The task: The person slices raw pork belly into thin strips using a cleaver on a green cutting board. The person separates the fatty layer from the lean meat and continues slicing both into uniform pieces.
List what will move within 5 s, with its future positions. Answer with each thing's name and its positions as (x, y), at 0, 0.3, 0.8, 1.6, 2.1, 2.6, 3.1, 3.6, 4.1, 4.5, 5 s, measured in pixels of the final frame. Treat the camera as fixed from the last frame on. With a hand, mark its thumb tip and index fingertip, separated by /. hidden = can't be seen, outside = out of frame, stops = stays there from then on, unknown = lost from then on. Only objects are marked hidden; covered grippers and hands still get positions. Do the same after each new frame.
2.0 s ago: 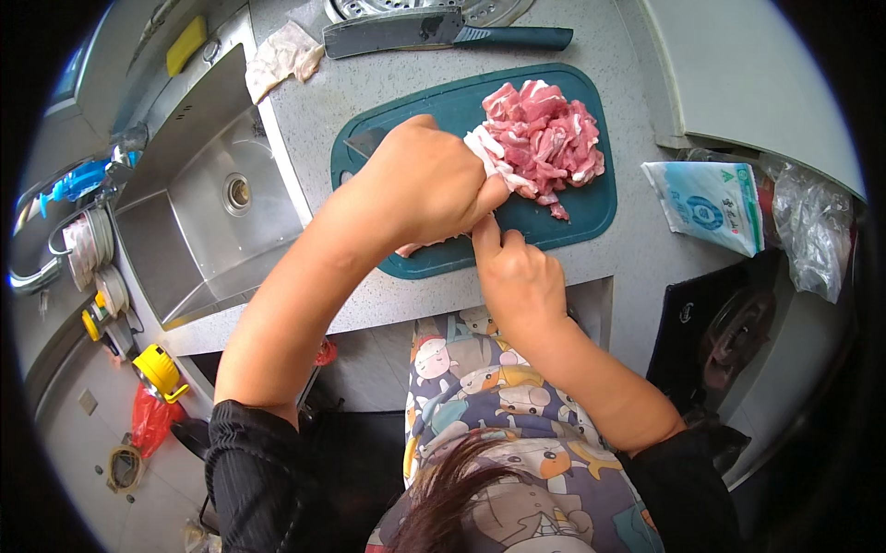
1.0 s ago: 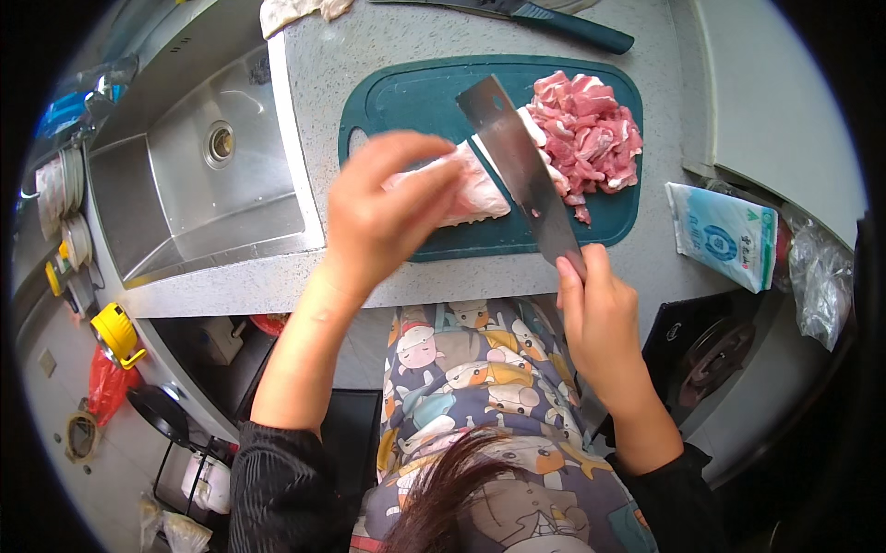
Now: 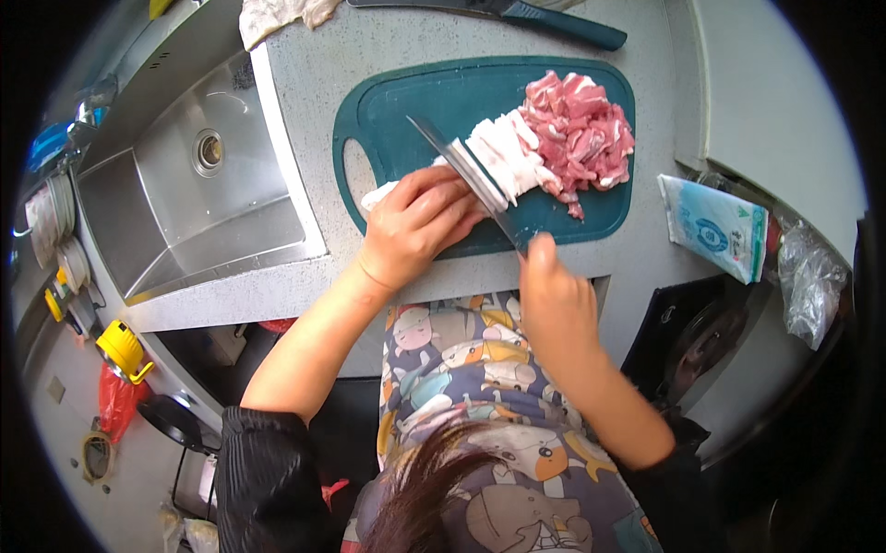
steel cleaver: (462, 176) (472, 181) (456, 161) (480, 221) (488, 207) (459, 164) (436, 150) (458, 158) (457, 164) (480, 211) (461, 214)
slab of fatty pork belly: (426, 192) (430, 193) (430, 194) (447, 213) (459, 227) (429, 193) (423, 196) (428, 193) (428, 197) (426, 207) (424, 222)
left hand: (463, 209)/(465, 196) (465, 213)/(470, 199) (469, 228)/(468, 207) (510, 183)/(472, 173) (524, 134)/(511, 121) (464, 215)/(472, 199) (459, 210)/(464, 198) (463, 212)/(470, 198) (467, 218)/(471, 201) (501, 179)/(455, 177) (513, 153)/(468, 154)
right hand: (527, 263)/(531, 254) (529, 264)/(533, 254) (523, 252)/(527, 247) (511, 253)/(514, 244) (529, 269)/(532, 260) (526, 263)/(539, 268) (512, 245)/(518, 245) (523, 258)/(529, 250) (525, 247)/(530, 241) (512, 250)/(518, 249) (525, 271)/(528, 257)

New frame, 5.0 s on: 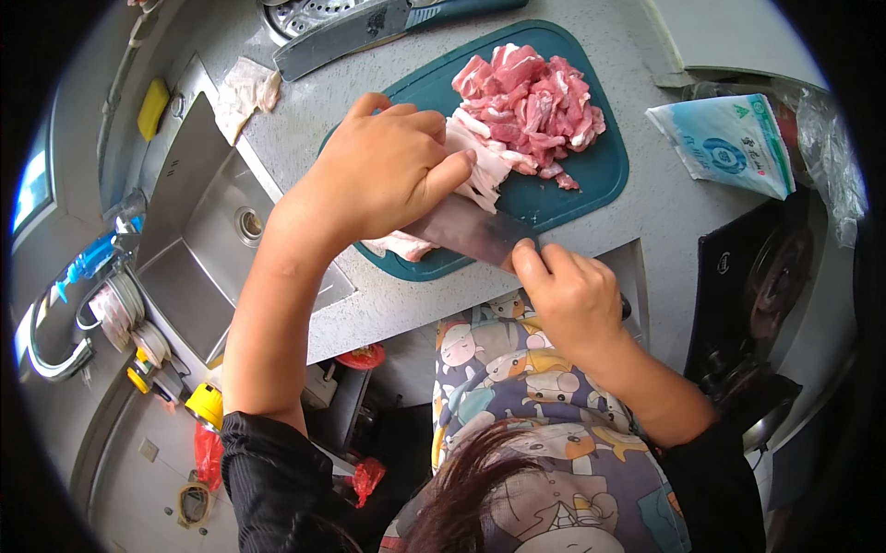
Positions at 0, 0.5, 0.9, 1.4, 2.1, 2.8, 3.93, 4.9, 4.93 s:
steel cleaver: (450, 225) (447, 248) (487, 169) (441, 190) (415, 172) (424, 189) (460, 234) (440, 179) (438, 172)
slab of fatty pork belly: (401, 245) (401, 245) (401, 245) (416, 215) (412, 217) (408, 227) (405, 255) (405, 255) (417, 220)
left hand: (458, 152)/(430, 168) (462, 173)/(441, 178) (351, 154)/(348, 121) (457, 221)/(453, 204) (455, 222)/(450, 205) (434, 238)/(429, 229) (450, 165)/(430, 173) (422, 225)/(420, 205) (442, 230)/(441, 210)
right hand: (534, 264)/(529, 249) (531, 281)/(522, 264) (542, 265)/(556, 265) (535, 264)/(540, 265) (510, 238)/(519, 231) (523, 247)/(525, 246) (524, 266)/(525, 262) (528, 251)/(544, 252) (526, 245)/(543, 247)

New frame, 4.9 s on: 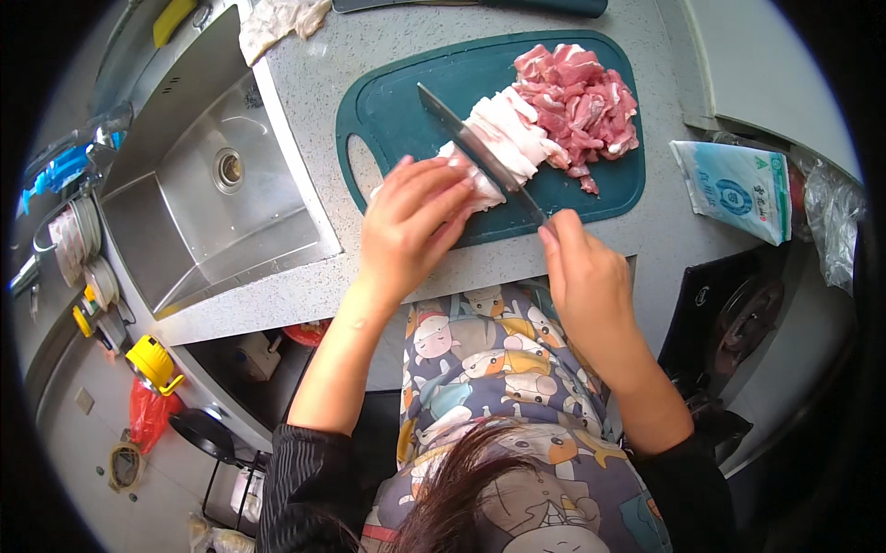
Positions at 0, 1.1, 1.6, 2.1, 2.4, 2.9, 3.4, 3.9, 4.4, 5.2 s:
steel cleaver: (472, 145) (445, 141) (442, 136) (472, 190) (484, 220) (482, 225) (477, 237) (450, 161) (426, 148) (393, 138)
slab of fatty pork belly: (443, 187) (436, 186) (439, 188) (433, 215) (433, 215) (433, 215) (433, 215) (430, 189) (424, 193) (417, 202)
thin strip of pork fat: hidden (466, 155) (466, 155) (491, 163) (506, 169) (528, 166) (493, 150) hidden hidden hidden
thin strip of pork fat: hidden hidden hidden hidden hidden hidden hidden (473, 174) (473, 174) (427, 136)
left hand: (458, 206)/(467, 183) (472, 200)/(472, 179) (476, 204)/(476, 188) (434, 158)/(449, 120) (473, 177)/(498, 160) (501, 149)/(525, 142) (465, 81)/(483, 49) (467, 215)/(474, 197) (462, 212)/(465, 196) (464, 216)/(461, 207)
right hand: (544, 237)/(560, 241) (535, 231)/(538, 228) (524, 219)/(526, 211) (554, 245)/(557, 240) (552, 258)/(554, 243) (563, 274)/(563, 253) (569, 306)/(574, 294) (534, 268)/(541, 264) (515, 242)/(520, 234) (485, 202)/(489, 201)

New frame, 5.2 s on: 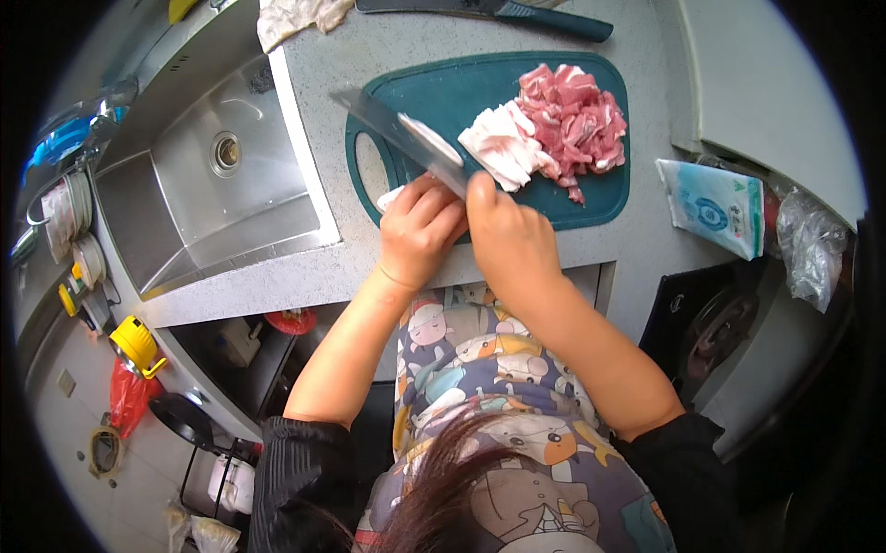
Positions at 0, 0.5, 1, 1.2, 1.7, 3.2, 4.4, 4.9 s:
steel cleaver: (401, 138) (519, 151) (595, 154) (668, 159) (601, 155) (408, 136) (547, 152) (638, 152)
slab of fatty pork belly: (419, 199) (434, 199) (434, 199) (434, 199) (434, 199) (422, 198) (438, 199) (438, 199)
thin strip of pork fat: (432, 138) (468, 161) (508, 189) (508, 180) (491, 162) hidden hidden hidden
thin strip of pork fat: hidden hidden hidden hidden hidden (452, 160) (499, 204) (472, 137)
left hand: (461, 214)/(459, 206) (436, 165)/(446, 141) (472, 161)/(489, 153) (496, 162)/(496, 152) (483, 132)/(482, 125) (460, 206)/(456, 199) (501, 192)/(516, 180) (490, 133)/(476, 115)
right hand: (482, 203)/(487, 202) (546, 260)/(537, 225) (591, 250)/(586, 239) (629, 250)/(630, 238) (582, 258)/(585, 243) (488, 218)/(494, 204) (572, 255)/(566, 221) (613, 240)/(614, 229)

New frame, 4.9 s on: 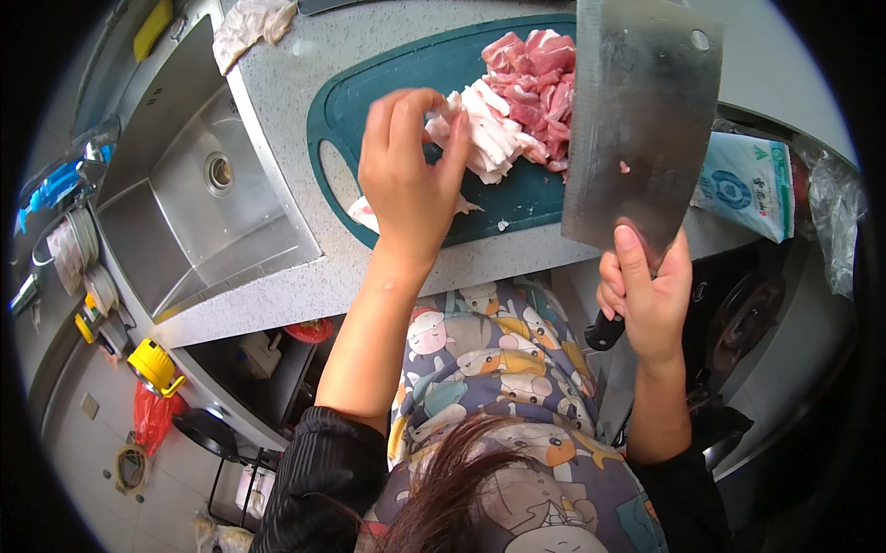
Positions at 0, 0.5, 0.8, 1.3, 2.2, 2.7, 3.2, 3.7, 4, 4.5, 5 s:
steel cleaver: (640, 122) (430, 177) (425, 187) (428, 194) (397, 166) (459, 124) (653, 107) (632, 118) (661, 117) (641, 122) (624, 113)
slab of fatty pork belly: (401, 209) (407, 196) (393, 201) (393, 208) (397, 211) (366, 216) stops
thin strip of pork fat: hidden hidden (436, 182) (436, 182) (458, 193) (464, 159) (470, 123) (464, 130) hidden hidden hidden
left hand: (461, 120)/(439, 101) (428, 217)/(424, 195) (431, 208)/(425, 193) (432, 214)/(426, 203) (439, 209)/(428, 196) (420, 193)/(448, 167) (464, 126)/(466, 106) (437, 168)/(437, 153) (466, 155)/(476, 136) (485, 233)/(486, 215) (498, 197)/(498, 189)
right hand: (618, 232)/(620, 218) (514, 280)/(526, 278) (522, 280)/(525, 274) (513, 273)/(517, 273) (496, 235)/(498, 223) (507, 245)/(505, 198) (629, 202)/(629, 185) (604, 229)/(609, 215) (619, 229)/(624, 214) (605, 229)/(613, 214) (589, 231)/(599, 215)

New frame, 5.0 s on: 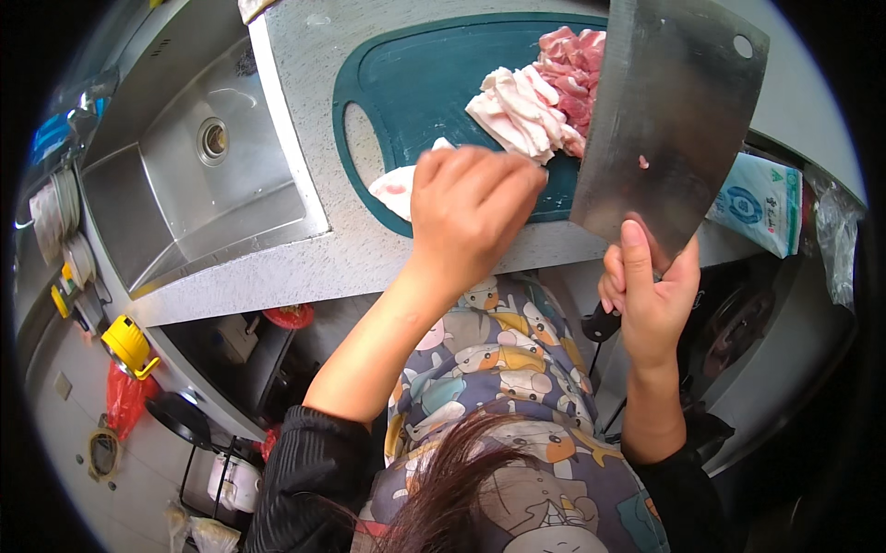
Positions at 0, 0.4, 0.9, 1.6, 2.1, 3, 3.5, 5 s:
steel cleaver: (667, 122) (661, 119) (447, 163) (416, 138) (454, 170) (535, 85) (607, 87) (667, 129)
slab of fatty pork belly: (404, 187) (414, 188) (426, 189) (423, 191) (430, 195) (462, 196) stops
thin strip of pork fat: hidden hidden (470, 164) (470, 164) (503, 196) (506, 145) (507, 114) (495, 133)
left hand: (528, 188)/(532, 179) (483, 166)/(489, 134) (459, 199)/(455, 177) (460, 196)/(454, 178) (461, 198)/(453, 181) (488, 144)/(490, 129) (511, 124)/(510, 105) (474, 171)/(471, 155)
right hand: (625, 230)/(631, 215) (618, 231)/(622, 222) (534, 262)/(539, 257) (509, 221)/(512, 211) (538, 246)/(543, 241) (567, 191)/(558, 154) (604, 179)/(599, 165) (638, 221)/(640, 208)

